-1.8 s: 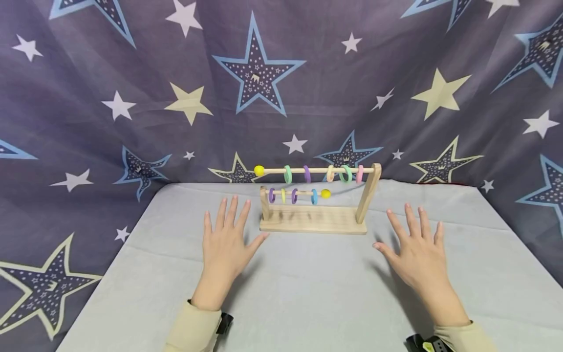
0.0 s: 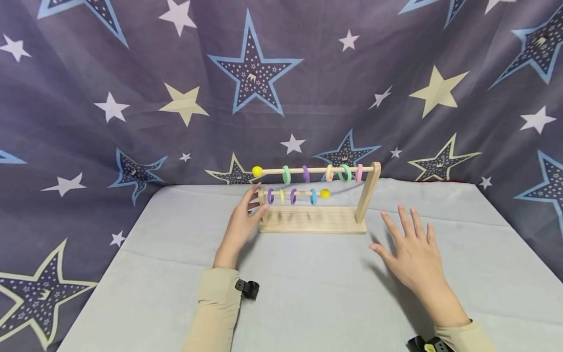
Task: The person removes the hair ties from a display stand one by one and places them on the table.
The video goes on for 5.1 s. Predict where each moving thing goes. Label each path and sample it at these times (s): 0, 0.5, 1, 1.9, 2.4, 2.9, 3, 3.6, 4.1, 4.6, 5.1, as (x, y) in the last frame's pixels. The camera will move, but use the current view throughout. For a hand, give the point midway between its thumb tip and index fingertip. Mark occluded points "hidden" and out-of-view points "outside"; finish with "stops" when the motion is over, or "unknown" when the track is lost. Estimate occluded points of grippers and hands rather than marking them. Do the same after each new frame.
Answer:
blue hair tie: (313, 197) (313, 197) (313, 197) (313, 197) (313, 197) (312, 197) (312, 197) (317, 195) (323, 193) (332, 193) (330, 201)
right hand: (370, 227) (373, 225) (361, 217) (322, 206) (312, 202) (306, 202) (305, 201) (310, 202) (318, 200) (324, 200) (324, 209)

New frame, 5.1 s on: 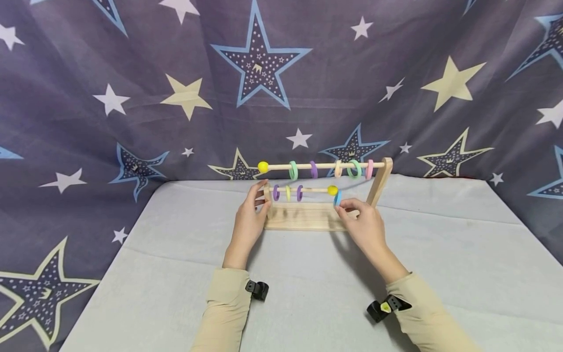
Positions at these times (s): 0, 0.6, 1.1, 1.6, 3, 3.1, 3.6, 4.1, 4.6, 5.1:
blue hair tie: (338, 198) (324, 211) (300, 216) (281, 224) (270, 247) stops
right hand: (332, 206) (319, 218) (297, 221) (279, 231) (276, 233) (278, 227) (294, 203) (294, 199) (292, 202) (300, 198)

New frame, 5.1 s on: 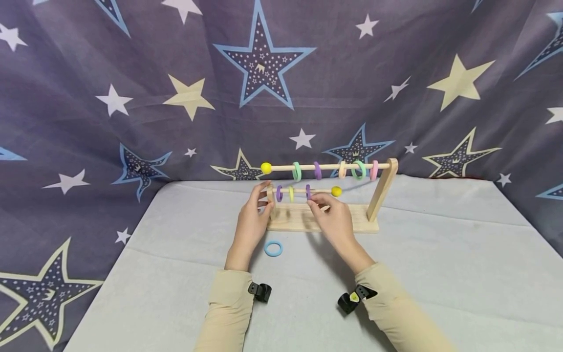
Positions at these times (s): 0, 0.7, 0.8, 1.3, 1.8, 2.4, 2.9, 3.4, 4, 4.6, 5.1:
purple hair tie: (309, 193) (324, 193) (327, 193) (336, 191) (342, 194) (333, 207) (320, 219) (304, 235) (297, 244) (294, 249) (294, 249)
right hand: (304, 199) (320, 200) (321, 200) (328, 198) (334, 202) (328, 214) (316, 227) (302, 243) (296, 249) (293, 244) (293, 221)

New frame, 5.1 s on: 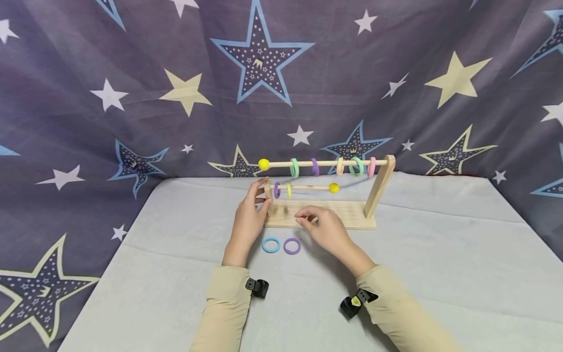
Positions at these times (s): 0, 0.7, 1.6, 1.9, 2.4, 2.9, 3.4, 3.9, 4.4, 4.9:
yellow hair tie: (289, 191) (289, 191) (290, 192) (293, 193) (303, 191) (311, 190) (319, 190) (328, 189) (335, 186) (341, 188)
right hand: (291, 218) (289, 200) (284, 198) (289, 198) (297, 196) (305, 196) (312, 195) (320, 194) (329, 192) (336, 195)

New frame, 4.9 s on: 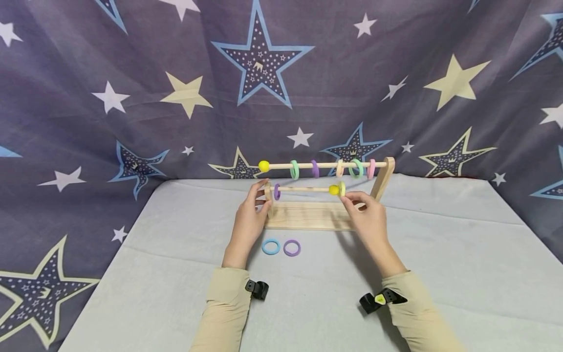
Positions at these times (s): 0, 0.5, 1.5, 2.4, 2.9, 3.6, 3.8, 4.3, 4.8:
yellow hair tie: (341, 190) (341, 200) (321, 232) (311, 244) stops
right hand: (336, 196) (338, 207) (320, 236) (314, 248) (312, 236) (288, 210) (282, 204) (272, 198) (271, 201)

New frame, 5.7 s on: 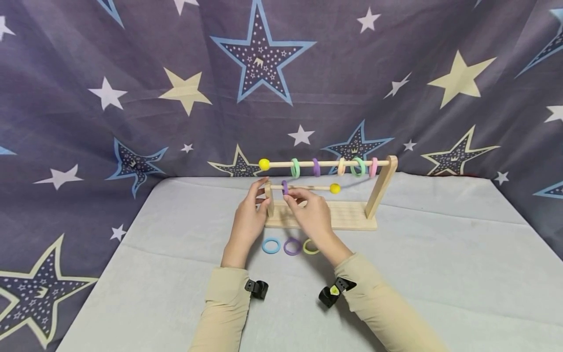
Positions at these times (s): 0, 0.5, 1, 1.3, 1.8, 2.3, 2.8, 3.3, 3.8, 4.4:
purple hair tie: (285, 188) (295, 188) (305, 189) (311, 189) (319, 188) (329, 189) (334, 189) (336, 189) (339, 187) (345, 198)
right hand: (280, 195) (291, 195) (301, 195) (306, 196) (314, 195) (322, 196) (330, 195) (336, 196) (334, 194) (344, 204)

